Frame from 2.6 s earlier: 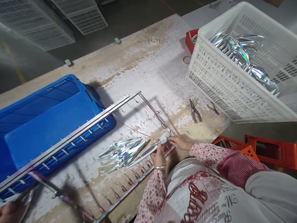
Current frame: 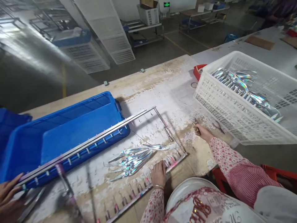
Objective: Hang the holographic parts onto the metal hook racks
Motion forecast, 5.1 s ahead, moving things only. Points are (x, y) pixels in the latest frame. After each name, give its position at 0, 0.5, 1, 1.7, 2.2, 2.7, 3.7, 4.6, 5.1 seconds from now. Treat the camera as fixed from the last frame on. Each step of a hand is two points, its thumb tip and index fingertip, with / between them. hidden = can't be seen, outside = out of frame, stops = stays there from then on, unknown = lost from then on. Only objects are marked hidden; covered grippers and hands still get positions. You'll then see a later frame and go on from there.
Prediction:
dark needle-nose pliers: hidden (163, 131) (159, 128) (156, 136) (155, 128) (149, 137) (142, 135) (153, 142) (190, 132)
left hand: (163, 166)/(162, 162) (162, 167)/(164, 162) (163, 167)/(164, 163) (163, 167)/(165, 163) (163, 168)/(165, 163) (164, 168)/(165, 164) (165, 169)/(166, 165) (167, 168)/(167, 165) (137, 177)/(139, 172)

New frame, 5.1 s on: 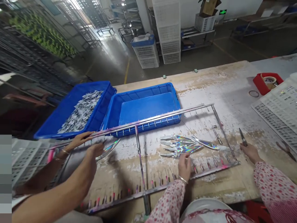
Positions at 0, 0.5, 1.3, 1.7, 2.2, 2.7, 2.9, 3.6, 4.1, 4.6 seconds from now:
dark needle-nose pliers: (244, 139) (189, 139) (164, 137) (168, 136) (166, 144) (160, 138) (156, 140) (160, 138) (154, 145) (160, 138)
left hand: (188, 158)/(190, 155) (143, 151)/(136, 151) (144, 152)/(140, 153) stops
right hand: (241, 145)/(240, 146) (194, 149)/(189, 146) (165, 138)/(165, 141) (167, 144)/(170, 142) (166, 156)/(164, 152) (162, 147)/(160, 146) (153, 144)/(156, 145) (161, 147)/(159, 145) (152, 150)/(155, 152) (160, 146)/(159, 145)

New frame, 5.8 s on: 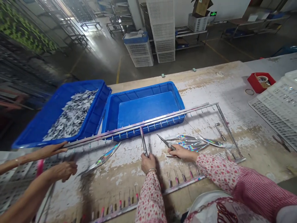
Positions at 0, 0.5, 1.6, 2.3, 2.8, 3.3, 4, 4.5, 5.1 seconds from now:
dark needle-nose pliers: (167, 144) (187, 146) (162, 156) (178, 131) (178, 131) (177, 130) (177, 127) (176, 129) (176, 138)
right hand: (170, 154)/(169, 154) (191, 154)/(189, 154) (168, 157)/(169, 160) (182, 140)/(181, 138) (183, 137)/(182, 136) (183, 138)/(182, 136) (183, 134)/(182, 132) (181, 135)/(180, 132) (176, 147)/(175, 144)

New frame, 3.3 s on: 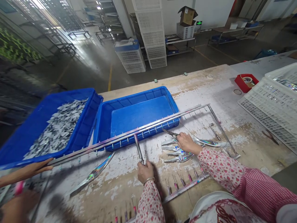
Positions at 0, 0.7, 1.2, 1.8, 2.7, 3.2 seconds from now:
dark needle-nose pliers: (173, 134) (172, 131) (171, 132) (171, 142) (170, 138) (171, 138)
right hand: (179, 141)/(178, 139) (179, 137)/(178, 135) (177, 139)/(176, 136) (173, 151)/(171, 148) (173, 147)/(170, 145) (175, 148)/(172, 146)

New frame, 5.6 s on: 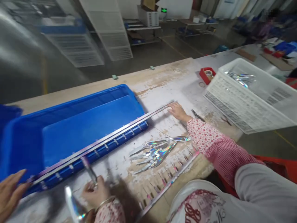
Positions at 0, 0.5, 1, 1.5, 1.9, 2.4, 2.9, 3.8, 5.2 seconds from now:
holographic blade-shaped part: (179, 139) (179, 139) (183, 132) (190, 128) (182, 125) (181, 122) (179, 119) (184, 122) (184, 122)
holographic blade-shaped part: hidden hidden hidden hidden hidden hidden hidden (159, 161) (168, 152)
right hand: (169, 111)/(168, 107) (197, 139)/(196, 139) (195, 145)/(191, 141) (198, 139)/(198, 140) (174, 104)/(169, 100) (175, 106)/(169, 103) (175, 106)/(169, 103) (195, 136)/(192, 138) (188, 155)/(187, 153)

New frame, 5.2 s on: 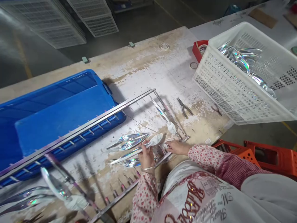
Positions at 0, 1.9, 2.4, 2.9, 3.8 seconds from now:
holographic blade-shaped part: (141, 149) (146, 159) (147, 159) (140, 147) (148, 122)
right hand: (167, 149)/(167, 146) (168, 149)/(167, 149) (168, 148)/(169, 150) (166, 148)/(168, 149) (141, 100)/(138, 93)

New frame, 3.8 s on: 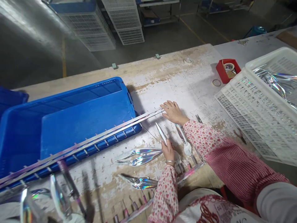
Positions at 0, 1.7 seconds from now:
holographic blade-shaped part: (141, 182) (139, 190)
left hand: (168, 138)/(169, 142) (141, 187)/(138, 182)
right hand: (163, 114)/(161, 106) (168, 180)/(168, 179)

